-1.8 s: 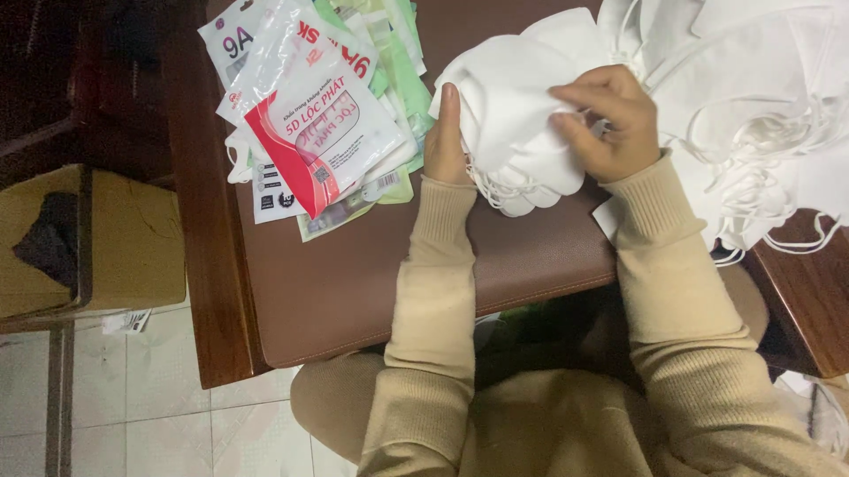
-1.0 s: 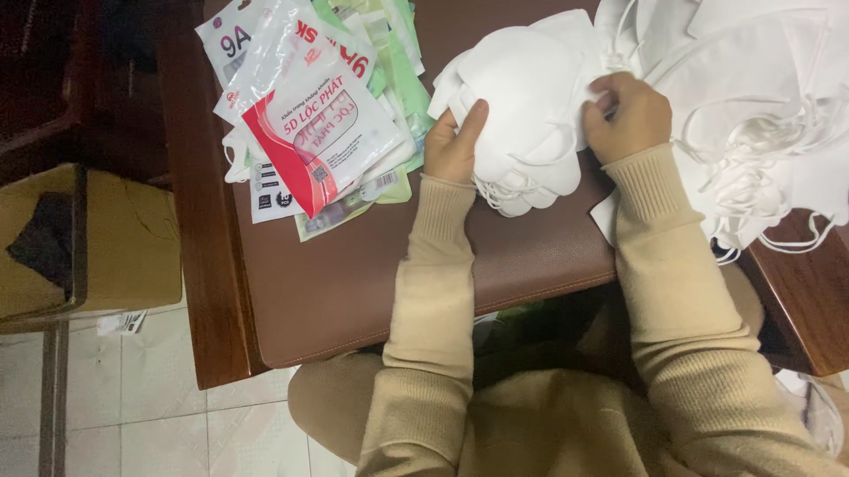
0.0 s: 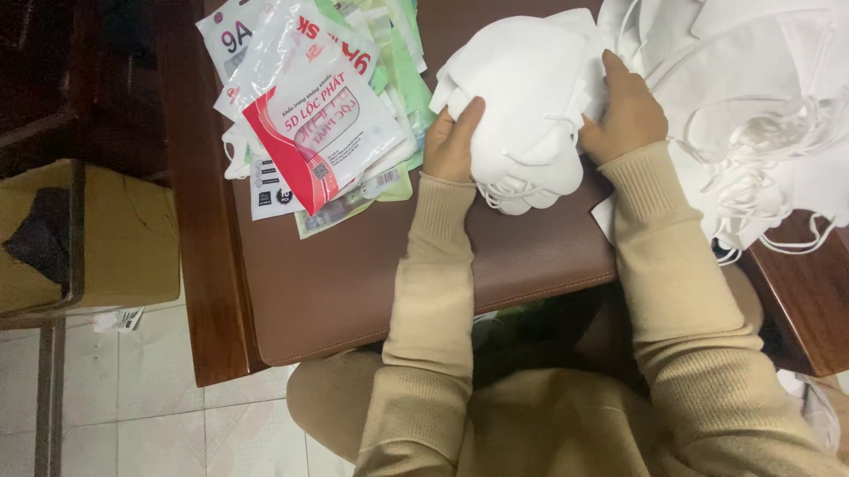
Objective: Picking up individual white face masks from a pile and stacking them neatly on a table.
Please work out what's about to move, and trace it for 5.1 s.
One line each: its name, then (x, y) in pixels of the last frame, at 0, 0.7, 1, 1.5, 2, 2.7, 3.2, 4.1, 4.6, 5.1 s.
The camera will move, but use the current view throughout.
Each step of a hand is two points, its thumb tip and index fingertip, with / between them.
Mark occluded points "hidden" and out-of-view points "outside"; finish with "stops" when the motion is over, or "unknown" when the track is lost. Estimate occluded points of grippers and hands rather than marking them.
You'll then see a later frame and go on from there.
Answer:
stack of white face masks: (511, 117) (506, 121) (511, 133) (502, 101) (465, 92) (451, 97) (468, 108) (487, 112) (512, 124) (506, 114)
small pile of white face masks: hidden hidden hidden hidden hidden (616, 73) (583, 88) (624, 62) stops
white face mask: (586, 66) (606, 68) (516, 109) (498, 84) (459, 84) (446, 89) (463, 99) hidden hidden hidden
white face mask: hidden hidden hidden hidden hidden hidden hidden (592, 90) (520, 106) (501, 101)
left hand: (479, 102)/(481, 86) (482, 101)/(489, 94) (494, 104)/(484, 92) (461, 99)/(455, 80) (432, 97)/(353, 90) (429, 100)/(352, 88) (440, 105)/(365, 83) (458, 105)/(404, 70) (489, 110)/(420, 58) (471, 123)/(486, 120)
right hand: (584, 116)/(606, 53) (632, 67)/(643, 73) (565, 97)/(565, 100) (590, 79)/(588, 78) (515, 158)/(544, 72) (616, 83)/(692, 22) (600, 93)/(677, 33) (636, 69)/(640, 61) (582, 88)/(584, 69) (590, 88)/(593, 68)

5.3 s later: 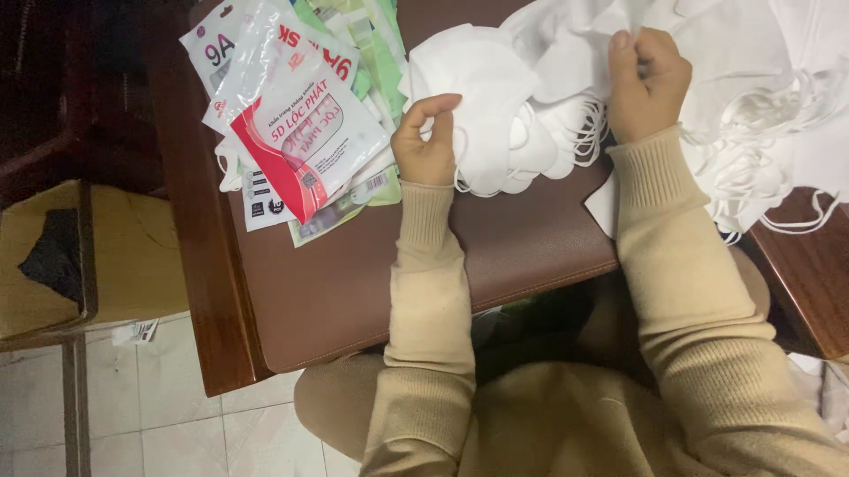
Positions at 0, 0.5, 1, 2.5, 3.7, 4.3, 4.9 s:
stack of white face masks: (478, 109) (497, 132) (475, 103) (494, 109) (487, 109) (482, 108) (480, 114)
white face mask: (584, 53) (484, 106) (468, 87) hidden hidden hidden hidden
white face mask: hidden hidden hidden hidden (575, 55) (573, 52) (632, 39)
left hand: (444, 111)/(456, 101) (451, 97)/(467, 104) (442, 102)/(423, 77) (454, 96)/(463, 96) (445, 98)/(451, 85) (441, 98)/(445, 86) (444, 102)/(447, 93)
right hand: (621, 36)/(627, 65) (520, 137)/(502, 117) (579, 112)/(564, 61) (580, 95)/(579, 54) (554, 109)/(566, 74) (607, 68)/(602, 56) (687, 58)/(688, 46)

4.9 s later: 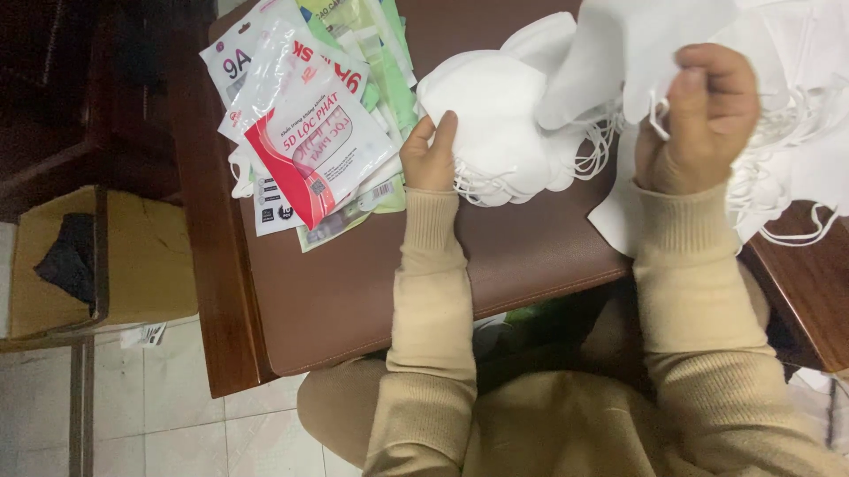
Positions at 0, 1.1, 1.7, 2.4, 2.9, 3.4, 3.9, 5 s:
stack of white face masks: (486, 126) (495, 118) (488, 118) (537, 108) (534, 110) (526, 105) (547, 108) (534, 108)
white face mask: (630, 56) (501, 107) hidden hidden hidden hidden hidden hidden
left hand: (451, 114)/(454, 105) (456, 111)/(454, 96) (460, 113)/(457, 98) (483, 123)/(476, 124) (489, 114)/(476, 88) (476, 118)/(426, 84) (483, 113)/(487, 143) (473, 115)/(445, 83)
right hand: (682, 74)/(684, 63) (569, 109)/(587, 71) (635, 62)/(644, 57) (570, 108)/(566, 89) (561, 110)/(560, 102) (617, 84)/(613, 42) (586, 96)/(581, 96) (627, 77)/(625, 59)

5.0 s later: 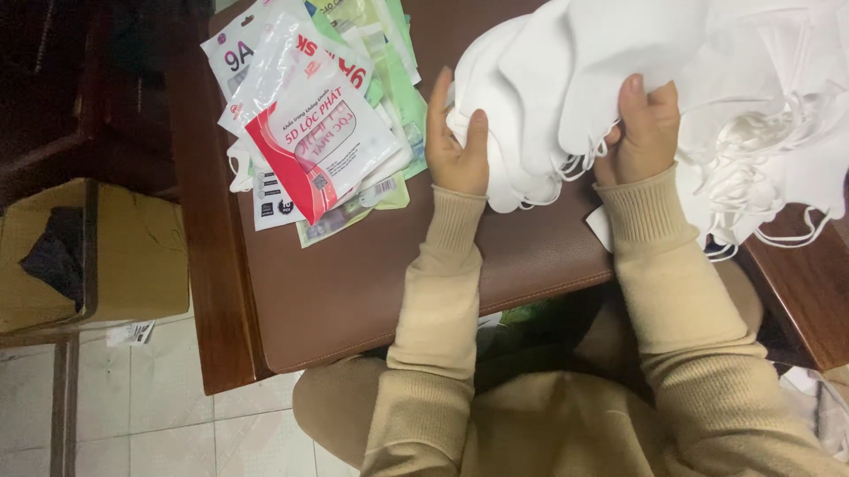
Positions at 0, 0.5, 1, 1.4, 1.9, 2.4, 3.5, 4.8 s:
stack of white face masks: (537, 106) (534, 107) (533, 108) (538, 107) (473, 111) (482, 107) (490, 111) (508, 122)
small bunch of white face masks: hidden hidden hidden hidden hidden (547, 114) (605, 64) (600, 72)
left hand: (478, 112)/(451, 79) (479, 105)/(474, 93) (482, 112)/(464, 93) (474, 106)/(479, 92) (431, 108)/(432, 92) (442, 109)/(436, 85) (461, 111)/(453, 94) (474, 108)/(473, 97)
right hand: (629, 77)/(627, 60) (605, 88)/(601, 74) (601, 90)/(596, 79) (568, 108)/(564, 102) (559, 108)/(572, 83) (538, 139)/(562, 75) (631, 67)/(646, 34) (595, 97)/(624, 53)

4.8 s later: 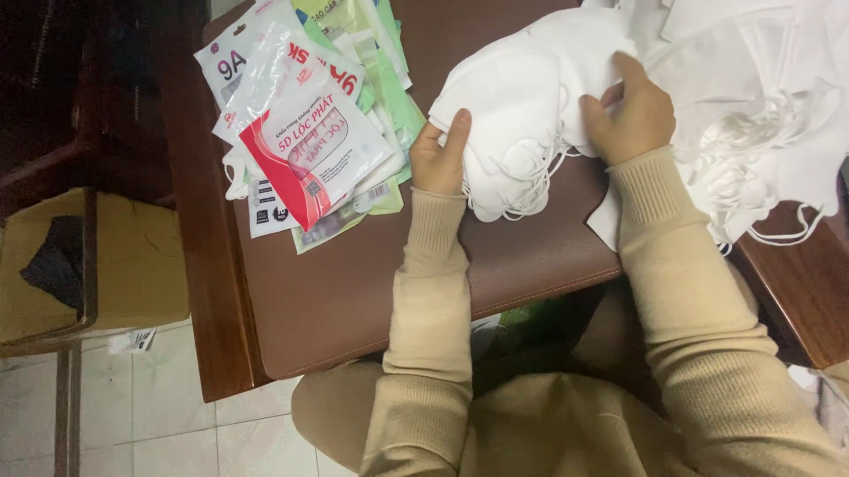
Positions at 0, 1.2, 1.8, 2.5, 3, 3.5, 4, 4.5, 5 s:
stack of white face masks: (499, 127) (493, 129) (488, 131) (486, 127) (486, 136) (493, 129) (484, 115) (486, 107) (488, 121)
white face mask: hidden (584, 70) (594, 75) (578, 42) (525, 85) (511, 96) (489, 86) (490, 85) hidden
white face mask: hidden hidden hidden hidden hidden hidden (584, 62) (591, 39) (531, 79)
left hand: (464, 114)/(464, 103) (455, 111)/(456, 100) (452, 112)/(454, 103) (446, 112)/(450, 108) (451, 114)/(452, 104) (460, 114)/(456, 104) (443, 108)/(439, 94) (445, 109)/(440, 95) (433, 106)/(445, 97)
right hand: (587, 100)/(615, 56) (573, 107)/(601, 64) (611, 73)/(699, 25) (605, 89)/(619, 63) (583, 91)/(574, 81) (581, 100)/(565, 86) (571, 82)/(629, 28) (603, 60)/(621, 44) (555, 99)/(584, 108)

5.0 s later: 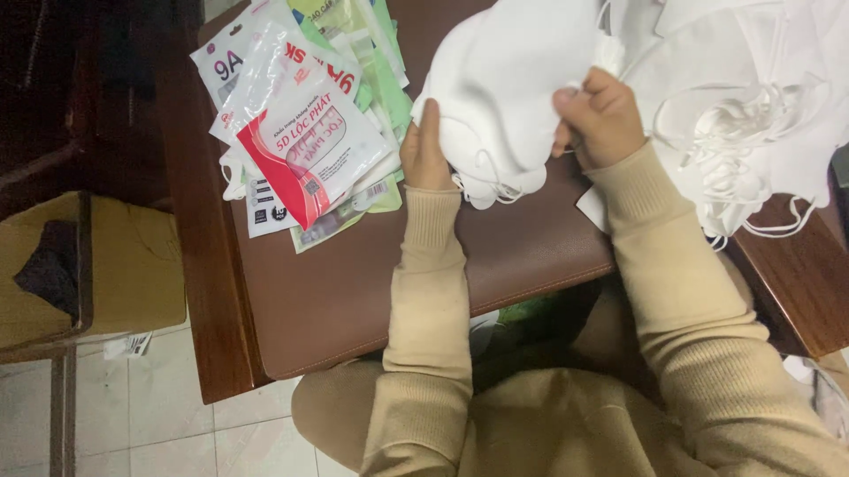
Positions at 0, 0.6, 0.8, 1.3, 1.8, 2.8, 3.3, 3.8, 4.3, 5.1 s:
white face mask: (528, 77) (487, 98) (486, 102) (480, 105) hidden hidden hidden hidden hidden hidden
white face mask: hidden (573, 67) (576, 66) (627, 44) (493, 95) (475, 95) hidden hidden hidden hidden
white face mask: hidden hidden hidden hidden hidden (586, 58) (495, 94) (488, 97) (482, 98) hidden
white face mask: hidden hidden hidden hidden hidden hidden hidden (577, 68) (613, 41) (489, 103)
left hand: (431, 104)/(443, 96) (450, 109)/(445, 97) (452, 109)/(447, 98) (447, 110)/(441, 99) (462, 111)/(456, 99) (450, 109)/(444, 98) (460, 110)/(461, 103) (452, 108)/(449, 95) (449, 109)/(445, 95) (456, 110)/(455, 105)
right hand: (552, 97)/(581, 105) (550, 103)/(605, 39) (553, 102)/(616, 34) (646, 45)/(651, 62) (540, 102)/(545, 71) (601, 68)/(607, 59) (520, 122)/(527, 98) (543, 122)/(572, 70) (623, 57)/(620, 62) (544, 111)/(536, 103)

